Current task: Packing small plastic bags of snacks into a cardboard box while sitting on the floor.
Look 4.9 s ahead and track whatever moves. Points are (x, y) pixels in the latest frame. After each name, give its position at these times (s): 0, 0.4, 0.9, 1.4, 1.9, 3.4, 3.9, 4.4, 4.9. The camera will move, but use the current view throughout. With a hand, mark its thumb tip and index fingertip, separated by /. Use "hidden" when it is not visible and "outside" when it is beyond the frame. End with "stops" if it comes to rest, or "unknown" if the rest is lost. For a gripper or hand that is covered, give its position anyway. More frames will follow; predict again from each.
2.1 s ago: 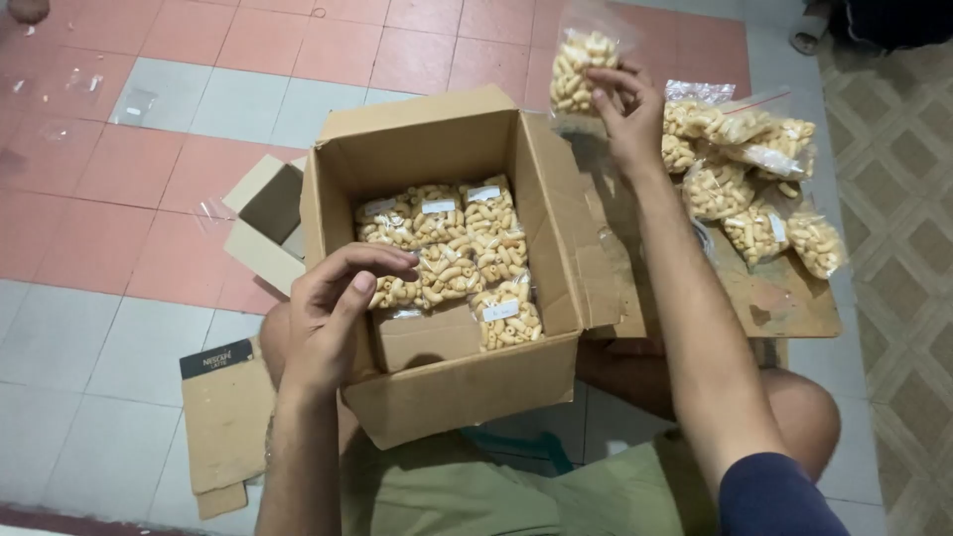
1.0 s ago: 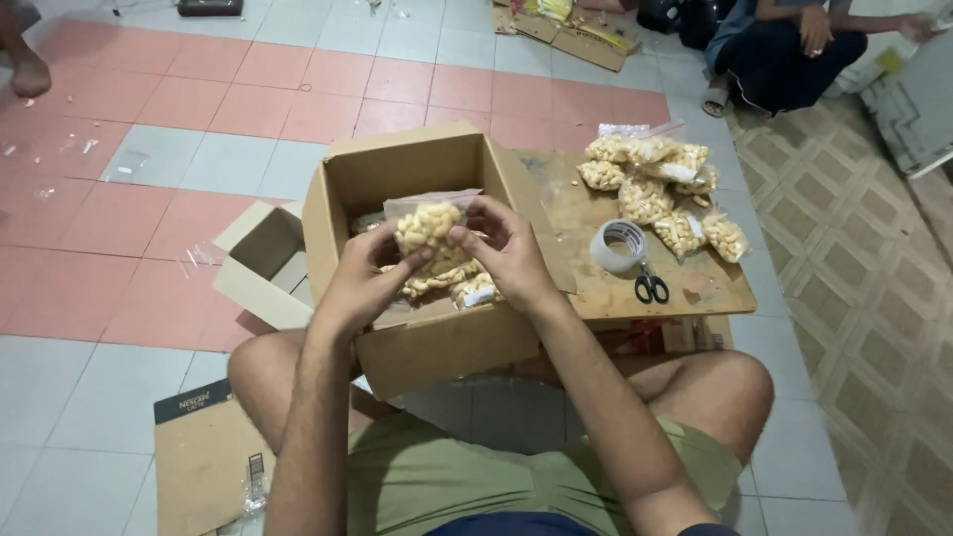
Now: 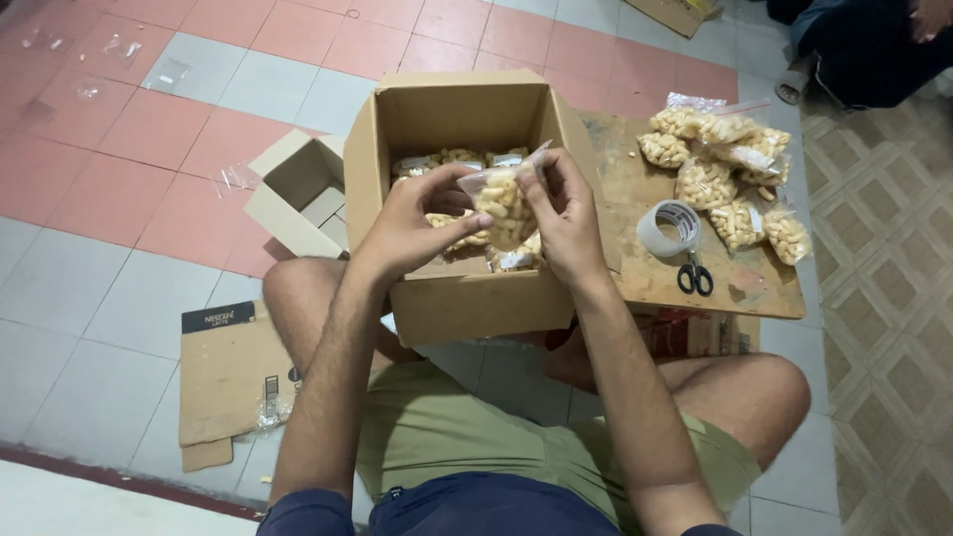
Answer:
small clear bag of yellow snacks: (503, 201) (490, 214) (485, 217) (487, 218) (488, 214) (488, 235) (487, 242) (479, 227) (476, 218)
left hand: (490, 228)/(489, 178) (467, 187)/(476, 175) (459, 178)/(469, 174) (487, 205)/(480, 178) (486, 215)/(481, 178) (467, 202)/(479, 182) (442, 212)/(480, 213) (440, 217)/(475, 223) (463, 203)/(473, 220)
right hand: (523, 172)/(523, 173) (508, 184)/(507, 186) (484, 207)/(482, 193) (519, 175)/(499, 179) (536, 166)/(511, 173) (509, 201)/(496, 175) (504, 216)/(495, 210) (505, 210)/(511, 228) (493, 222)/(535, 229)

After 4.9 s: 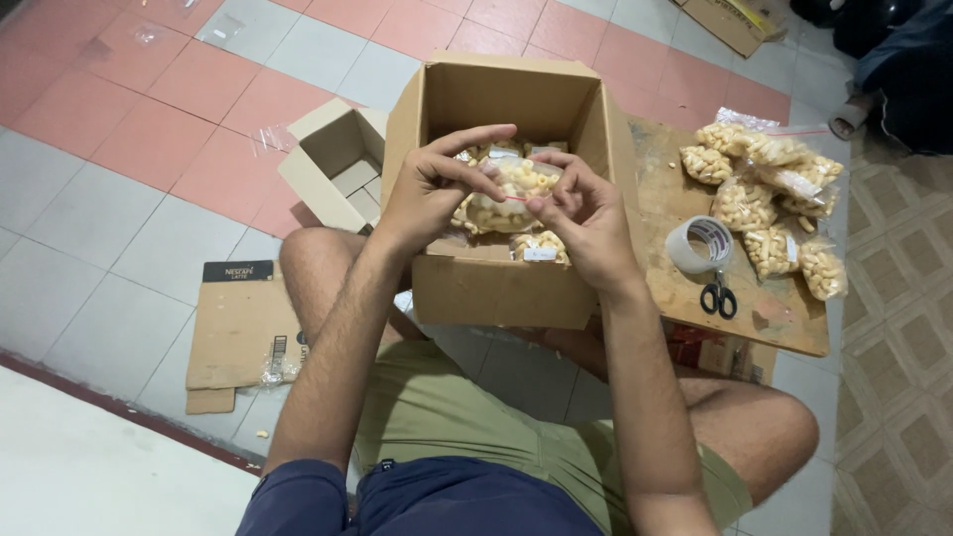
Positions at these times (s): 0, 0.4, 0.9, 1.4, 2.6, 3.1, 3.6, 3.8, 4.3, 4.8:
small clear bag of yellow snacks: (511, 197) (522, 194) (533, 190) (528, 170) (524, 171) (531, 181) (525, 186) (533, 179) (491, 241) (489, 243)
left hand: (499, 179)/(507, 197) (465, 163)/(486, 184) (529, 214)/(537, 155) (522, 206)/(507, 129) (511, 203)/(493, 112) (525, 218)/(501, 151) (505, 209)/(513, 153) (527, 212)/(509, 109) (506, 163)/(507, 135) (502, 158)/(508, 137)
right hand: (527, 202)/(569, 215) (525, 206)/(589, 184) (529, 201)/(590, 186) (528, 195)/(573, 157) (531, 204)/(564, 151) (540, 207)/(563, 150) (545, 217)/(537, 133) (543, 206)/(530, 163) (492, 269)/(491, 238) (494, 257)/(493, 234)

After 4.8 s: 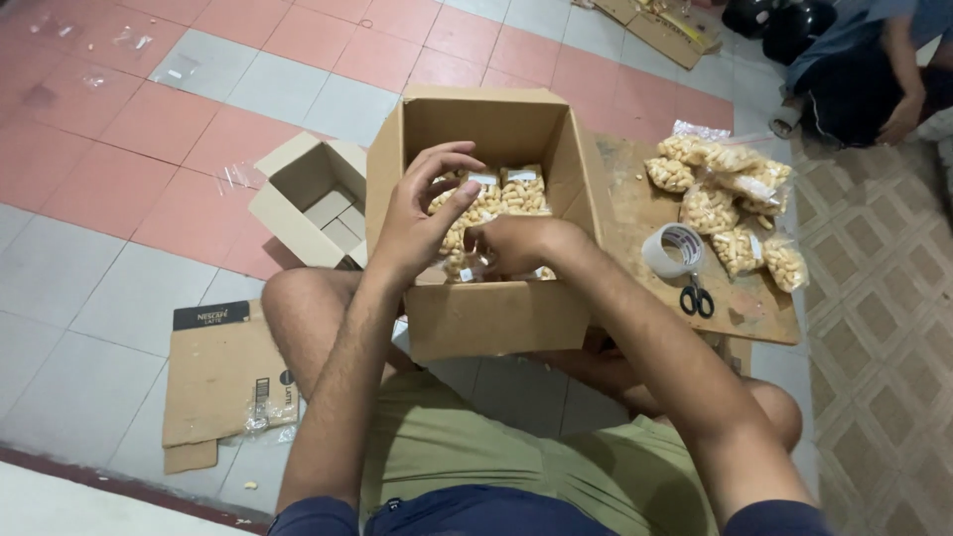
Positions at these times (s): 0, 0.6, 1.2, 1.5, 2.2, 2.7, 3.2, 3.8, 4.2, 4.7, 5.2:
small clear bag of yellow snacks: (785, 264) (785, 264) (785, 264) (785, 264) (785, 264) (785, 264) (784, 264) (803, 270) (768, 232) (506, 163) (498, 188)
right hand: (477, 280)/(473, 256) (477, 263)/(476, 264) (506, 311)/(527, 279) (509, 304)/(525, 292) (627, 291)/(637, 254) (783, 303)/(777, 286) (771, 295)/(787, 276) (788, 291)/(822, 296) (747, 265)/(775, 246) (494, 218)/(519, 150) (500, 186)/(504, 170)

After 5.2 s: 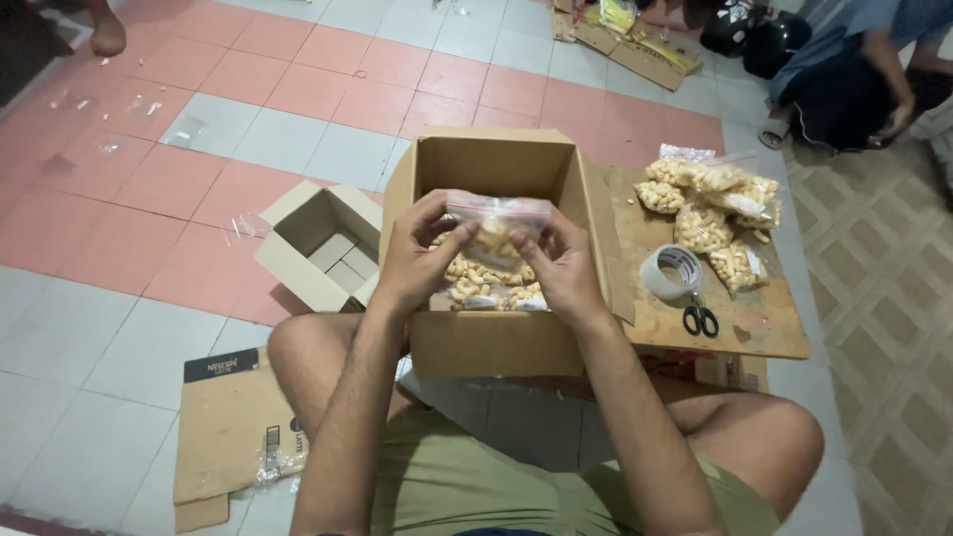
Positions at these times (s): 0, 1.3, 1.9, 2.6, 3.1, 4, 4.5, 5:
left hand: (483, 225)/(485, 207) (471, 230)/(440, 164) (470, 226)/(440, 161) (507, 269)/(460, 156) (502, 254)/(472, 163) (512, 276)/(476, 179) (513, 284)/(502, 199) (509, 254)/(496, 213)
right hand: (498, 231)/(500, 215) (473, 285)/(494, 202) (490, 277)/(502, 203) (473, 288)/(509, 188) (477, 267)/(509, 202) (480, 289)/(501, 204) (493, 272)/(528, 188) (510, 243)/(564, 170)

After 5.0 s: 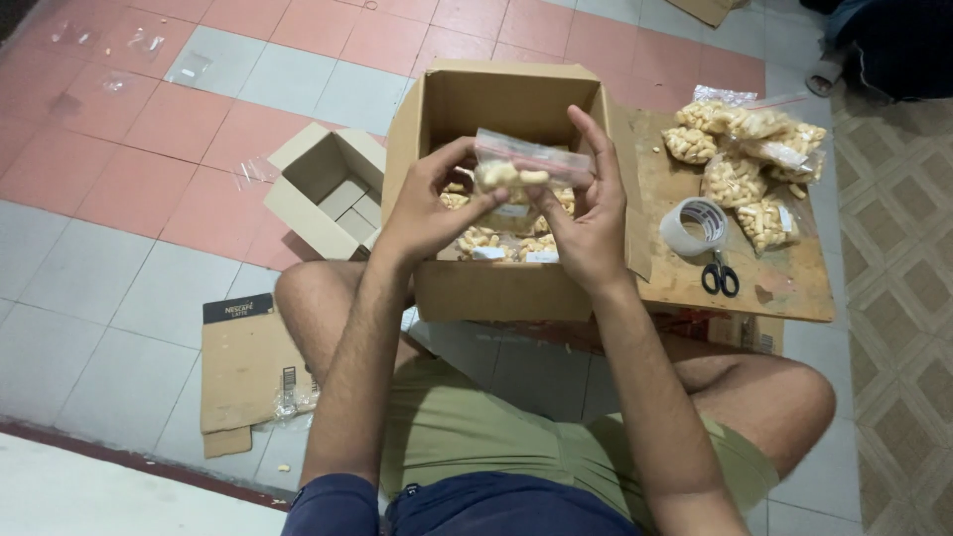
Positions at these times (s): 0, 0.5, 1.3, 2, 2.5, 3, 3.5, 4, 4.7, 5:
small clear bag of yellow snacks: (521, 179) (517, 189) (503, 194) (511, 174) (499, 184) (507, 191) (520, 187) (522, 196) (536, 189) (540, 191)
left hand: (518, 199)/(506, 153) (509, 183)/(507, 163) (489, 166)/(489, 165) (503, 205)/(479, 121) (500, 206)/(478, 125) (506, 199)/(480, 99) (525, 231)/(506, 126) (524, 253)/(485, 95) (508, 226)/(510, 156) (512, 226)/(515, 165)
right hand: (520, 187)/(583, 103) (520, 183)/(547, 133) (515, 185)/(572, 113) (480, 236)/(509, 142) (477, 230)/(506, 164) (484, 244)/(504, 168) (492, 235)/(524, 151) (509, 250)/(533, 159) (500, 231)/(540, 137) (531, 237)/(541, 152)

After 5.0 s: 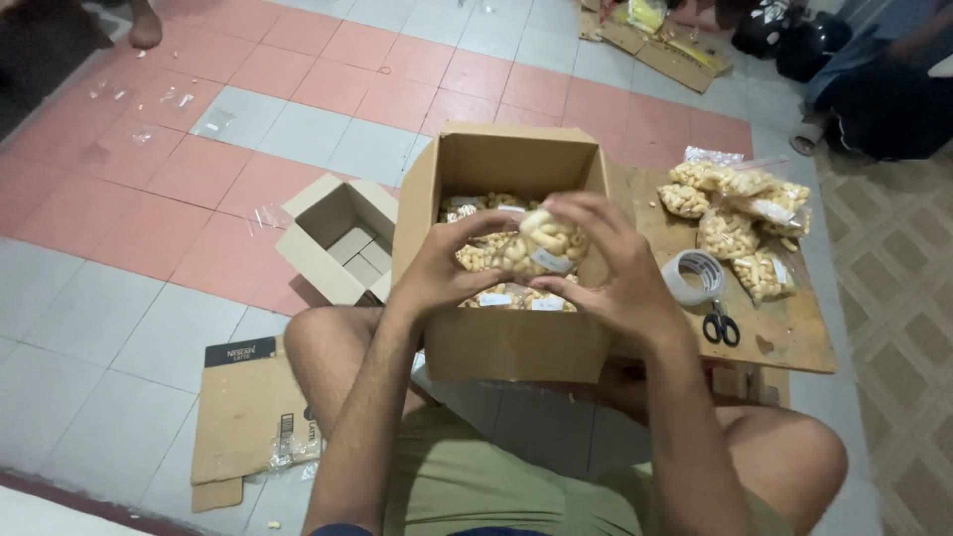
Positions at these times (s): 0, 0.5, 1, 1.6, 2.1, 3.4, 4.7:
small clear bag of yellow snacks: (545, 244) (546, 223) (461, 295) stops
small clear bag of yellow snacks: (761, 274) (761, 274) (761, 274) (761, 274) (761, 274) (761, 274) (790, 293)
left hand: (518, 276)/(521, 220) (525, 298)/(490, 171) (476, 216)/(488, 182) (473, 210)/(484, 185) (476, 210)/(486, 187) (476, 205)/(486, 183) (476, 204)/(481, 190)
right hand: (536, 286)/(546, 209) (549, 258)/(546, 205) (467, 306)/(473, 309) (458, 306)/(458, 298) (450, 314)/(443, 292) (473, 278)/(475, 262) (767, 309)/(813, 303)

